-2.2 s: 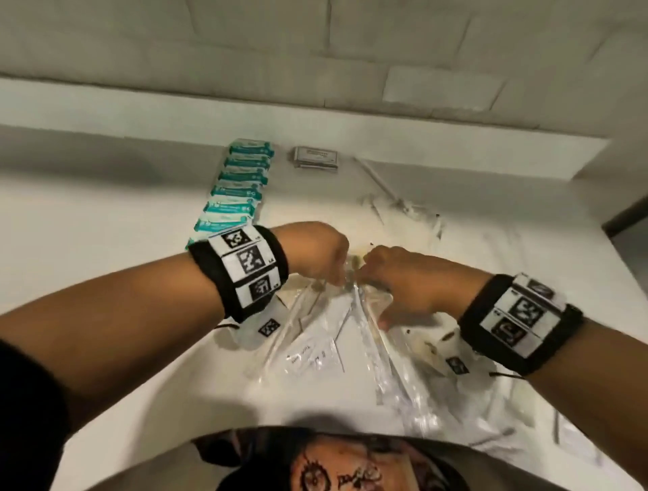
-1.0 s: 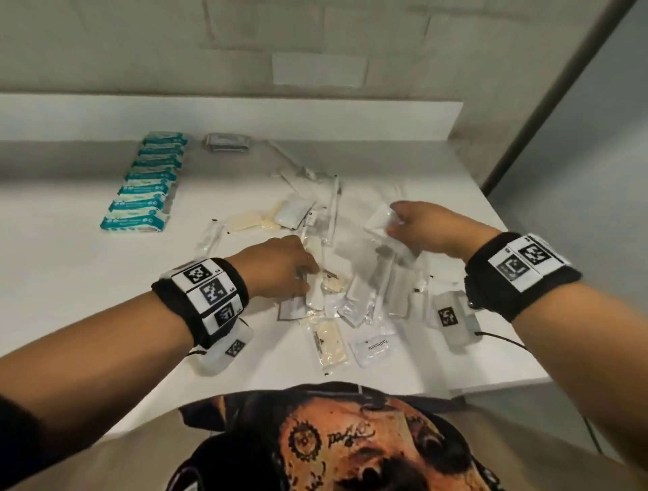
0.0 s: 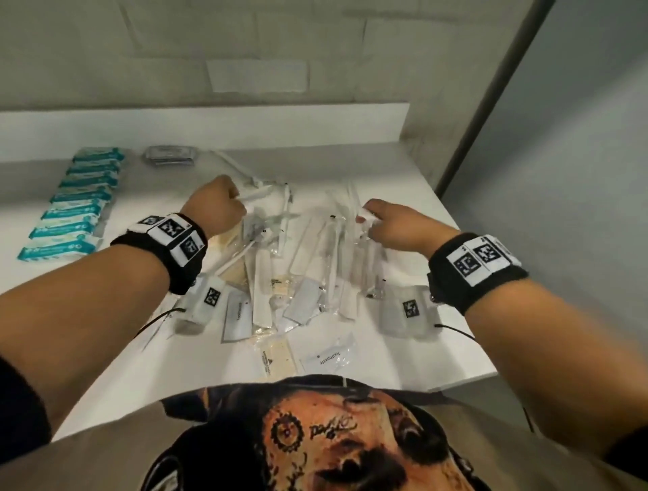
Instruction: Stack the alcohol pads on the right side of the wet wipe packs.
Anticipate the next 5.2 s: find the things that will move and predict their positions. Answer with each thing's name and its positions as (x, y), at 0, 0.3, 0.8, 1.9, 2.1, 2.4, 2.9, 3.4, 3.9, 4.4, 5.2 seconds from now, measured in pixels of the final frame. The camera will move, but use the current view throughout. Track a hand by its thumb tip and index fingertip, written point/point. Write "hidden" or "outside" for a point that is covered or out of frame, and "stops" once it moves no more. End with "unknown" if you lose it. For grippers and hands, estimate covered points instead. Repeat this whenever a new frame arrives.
bunch of white alcohol pads: (367, 215) (399, 273) (347, 242) (147, 223) (145, 218) (146, 205) (164, 206) (206, 176) (145, 208) (109, 205) (109, 169)
left hand: (239, 205)/(234, 198) (324, 256)/(324, 252) (300, 209)/(316, 221) (155, 220)/(171, 212) (153, 236)/(156, 214) (149, 221)/(158, 203) (137, 197)/(168, 209) (151, 236)/(140, 216) (110, 183)/(113, 171) (148, 201)/(160, 183) (103, 146)/(107, 134)
right hand: (371, 232)/(361, 223) (407, 309)/(408, 276) (357, 242)/(359, 223) (211, 215)/(143, 171) (199, 176)/(170, 135) (156, 215)/(187, 147) (178, 209)/(169, 194) (202, 175)/(204, 171) (140, 218)/(129, 189) (110, 255)/(91, 130) (120, 186)/(139, 178)

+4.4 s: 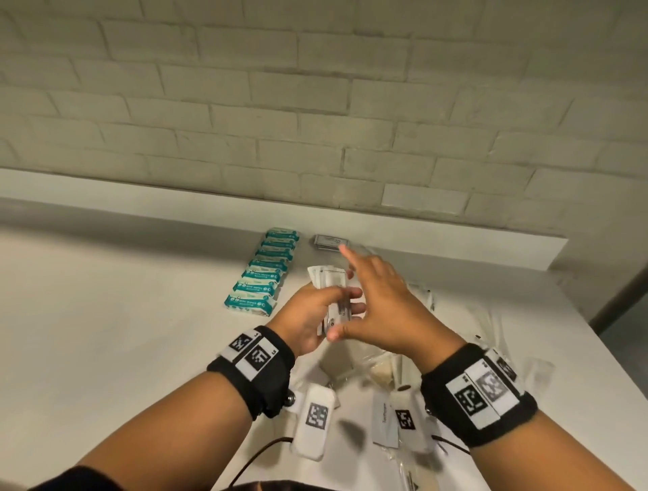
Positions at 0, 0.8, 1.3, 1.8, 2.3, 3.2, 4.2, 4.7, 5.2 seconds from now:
bunch of white alcohol pads: (331, 294) (325, 262) (335, 238) stops
bunch of small white sachets: hidden hidden hidden hidden hidden hidden (323, 377) (326, 401) (335, 393)
left hand: (349, 294)/(360, 282) (324, 244)/(330, 237) (322, 236)/(323, 235) (323, 229)/(320, 230) (321, 238)/(322, 229) (359, 281)/(362, 268) (320, 398)/(310, 365) (318, 408)/(326, 389) (329, 415)/(321, 383)
right hand: (326, 335)/(341, 241) (331, 277)/(335, 270) (346, 243)/(347, 243) (340, 233)/(342, 235) (342, 244)/(337, 228) (394, 314)/(383, 293) (412, 316)/(407, 316) (402, 420)/(367, 403) (379, 386)/(381, 360)

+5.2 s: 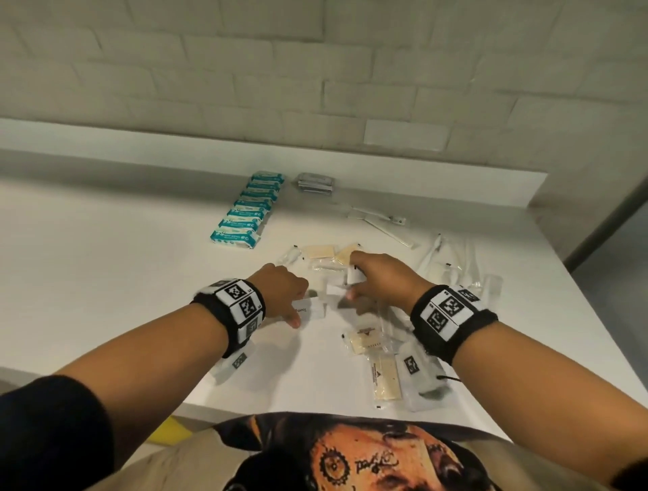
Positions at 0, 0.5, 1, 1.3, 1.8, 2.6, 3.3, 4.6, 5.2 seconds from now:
bunch of small white sachets: (309, 307) (305, 220) (294, 214) (286, 221) (303, 208) (305, 211) (287, 201) (304, 204) (298, 196)
left hand: (303, 324)/(297, 299) (309, 216)/(321, 213) (303, 210)/(310, 205) (299, 211)/(305, 213) (316, 231)/(321, 209) (309, 229)/(315, 214) (301, 195)/(315, 195) (302, 193)/(302, 178) (293, 202)/(294, 201)
right hand: (346, 297)/(349, 276) (325, 242)/(322, 215) (325, 227)/(318, 218) (346, 216)/(333, 210) (313, 221)/(316, 215) (327, 208)/(329, 205) (291, 219)/(318, 158) (308, 211)/(307, 211) (304, 207)/(307, 208)

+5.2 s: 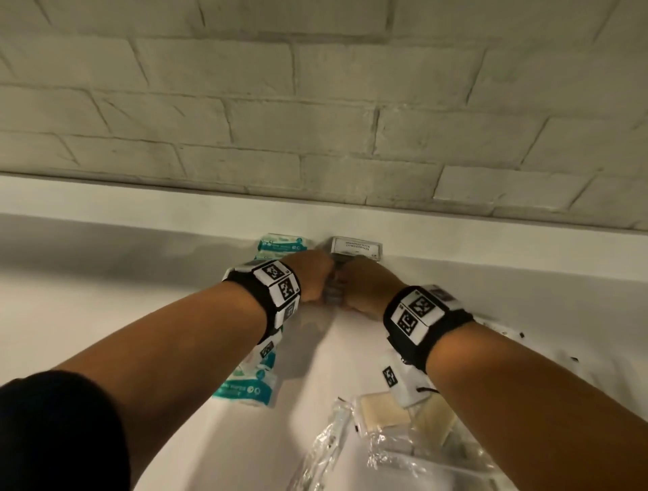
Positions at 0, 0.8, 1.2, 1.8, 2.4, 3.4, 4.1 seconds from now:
long instrument in clear wrapper: hidden (447, 465) (503, 472) hidden hidden hidden hidden
left hand: (325, 294)/(326, 288) (377, 325)/(374, 292) outside/(477, 459) outside outside/(438, 480) outside outside
right hand: (342, 300)/(344, 297) (491, 367)/(479, 333) outside/(578, 468) outside outside outside outside

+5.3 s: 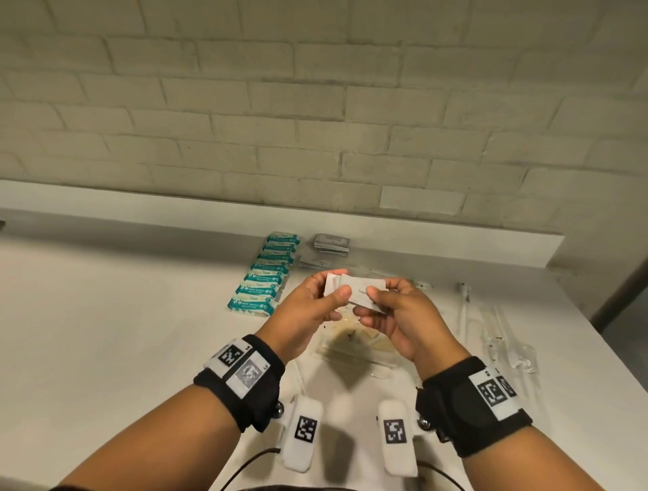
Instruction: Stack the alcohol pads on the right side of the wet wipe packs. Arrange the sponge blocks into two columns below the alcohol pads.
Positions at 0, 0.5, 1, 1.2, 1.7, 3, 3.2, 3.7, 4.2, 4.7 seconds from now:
small bunch of white sachets: (356, 292) (334, 303) (331, 288) (327, 274) (345, 268) stops
wrapped beige sponge block: hidden hidden hidden hidden (336, 333) (348, 325) (353, 330) (368, 343) (390, 337) (361, 286)
wrapped beige sponge block: (375, 324) (375, 324) (375, 324) (375, 324) (375, 324) (383, 325) (407, 328) (422, 359) (448, 319) (397, 292)
wrapped beige sponge block: hidden hidden hidden hidden (403, 361) (403, 361) (403, 361) (441, 396) (437, 327) (391, 305)
long instrument in clear wrapper: hidden hidden hidden hidden (322, 319) (358, 303) (342, 289) (346, 292) (346, 292) hidden
left hand: (350, 287)/(347, 273) (346, 293)/(356, 292) (324, 265)/(335, 272) (339, 260)/(336, 272) (318, 268)/(321, 253) (348, 323)/(341, 306) (362, 338)/(353, 315) (379, 348)/(353, 348) (399, 361)/(380, 342) (395, 297)/(400, 288)
right hand: (368, 290)/(375, 283) (326, 348)/(315, 255) (321, 310)/(323, 290) (329, 293)/(327, 280) (358, 265)/(355, 262) (385, 336)/(381, 313) (412, 338)/(414, 324) (434, 387)/(424, 355) (450, 332)/(450, 328) (400, 299)/(409, 297)

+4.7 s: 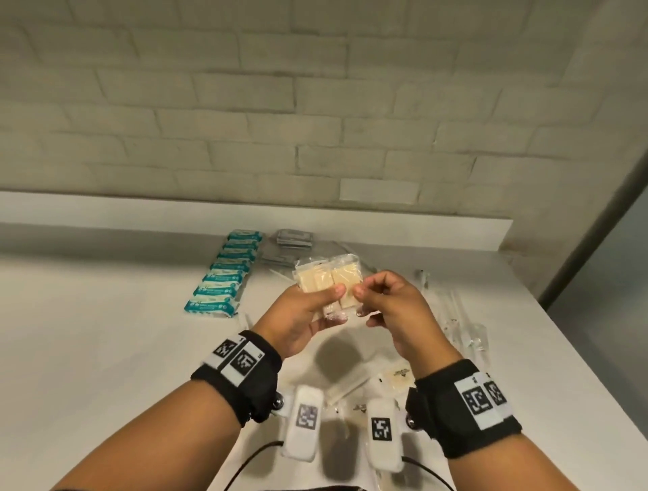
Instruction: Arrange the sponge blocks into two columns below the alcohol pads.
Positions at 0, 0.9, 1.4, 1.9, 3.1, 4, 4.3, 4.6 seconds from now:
wrapped beige sponge block: (316, 279) (268, 286) (230, 290) (242, 287) (237, 295) (239, 313) (255, 312) (264, 300)
wrapped beige sponge block: (347, 282) (293, 297) (255, 281) (270, 282) (263, 292) (241, 312) (259, 312) (266, 300)
wrapped beige sponge block: (344, 296) (283, 312) (268, 334) stops
left hand: (346, 288)/(351, 278) (287, 303)/(289, 283) (251, 292)/(255, 283) (260, 292)/(261, 279) (256, 297)/(256, 284) (223, 275)/(257, 292) (251, 293)/(245, 277) (249, 289)/(242, 284)
right hand: (351, 290)/(360, 287) (290, 281)/(293, 279) (297, 308)/(299, 310) (274, 279)/(277, 280) (263, 295)/(270, 296) (239, 296)/(243, 293) (257, 291)/(257, 292) (276, 290)/(278, 286)

